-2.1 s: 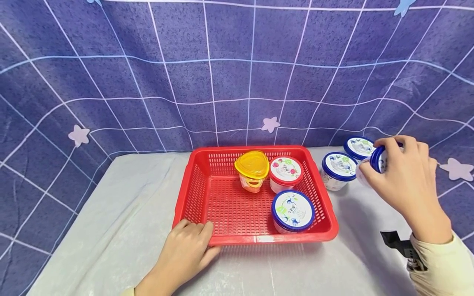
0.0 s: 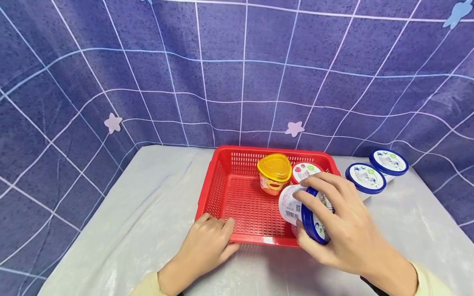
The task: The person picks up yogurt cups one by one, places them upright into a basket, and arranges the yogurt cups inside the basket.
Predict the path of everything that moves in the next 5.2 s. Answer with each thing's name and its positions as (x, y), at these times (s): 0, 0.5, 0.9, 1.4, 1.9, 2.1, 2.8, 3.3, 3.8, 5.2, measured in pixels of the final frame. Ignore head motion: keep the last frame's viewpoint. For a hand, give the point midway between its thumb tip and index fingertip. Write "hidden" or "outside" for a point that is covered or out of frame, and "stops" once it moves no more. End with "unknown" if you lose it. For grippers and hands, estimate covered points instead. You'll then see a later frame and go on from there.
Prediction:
blue-lidded yogurt cup: (305, 210) (275, 215) (268, 211) (266, 208) (267, 210) (269, 210) (271, 212) stops
right hand: (292, 209) (257, 215) (250, 213) (245, 211) (245, 216) (246, 216) (261, 208) (267, 203) (282, 205) (336, 161)

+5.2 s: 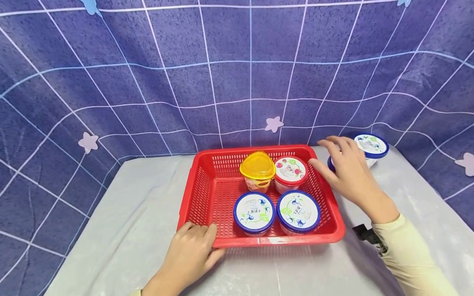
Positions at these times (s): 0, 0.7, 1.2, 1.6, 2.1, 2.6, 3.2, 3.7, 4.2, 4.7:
blue-lidded yogurt cup: (338, 167) (340, 167) (340, 166) (342, 164) (343, 160) (343, 158) (340, 158) (330, 164) (320, 170) (307, 180)
right hand: (311, 153) (324, 152) (323, 159) (326, 155) (329, 149) (331, 147) (329, 148) (320, 152) (316, 153) (301, 166)

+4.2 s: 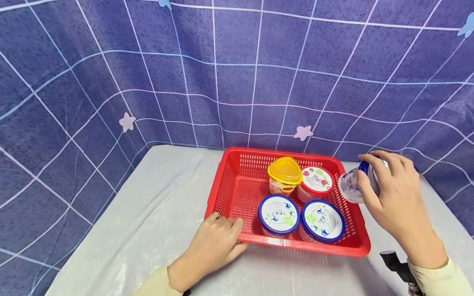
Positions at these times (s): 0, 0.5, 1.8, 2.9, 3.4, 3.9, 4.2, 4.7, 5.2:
blue-lidded yogurt cup: (359, 182) (350, 188) (263, 159) (243, 171) (246, 177) stops
right hand: (356, 165) (343, 174) (247, 156) (222, 176) (226, 179) (243, 179) (261, 178) (292, 170) (336, 152)

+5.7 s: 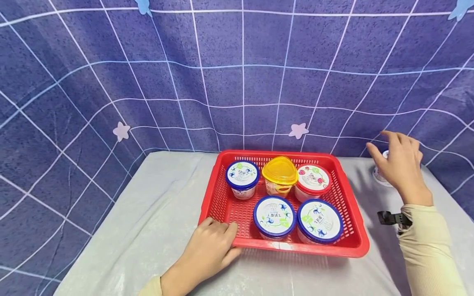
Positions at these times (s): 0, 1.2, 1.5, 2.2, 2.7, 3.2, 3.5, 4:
blue-lidded yogurt cup: (390, 168) (391, 172) (391, 173) (391, 172) (391, 172) (387, 172) (389, 172) (388, 156)
left hand: (232, 242) (197, 179) (199, 164) (224, 154) stops
right hand: (371, 139) (380, 155) (381, 158) (380, 157) (381, 157) (380, 157) (383, 156) (385, 141)

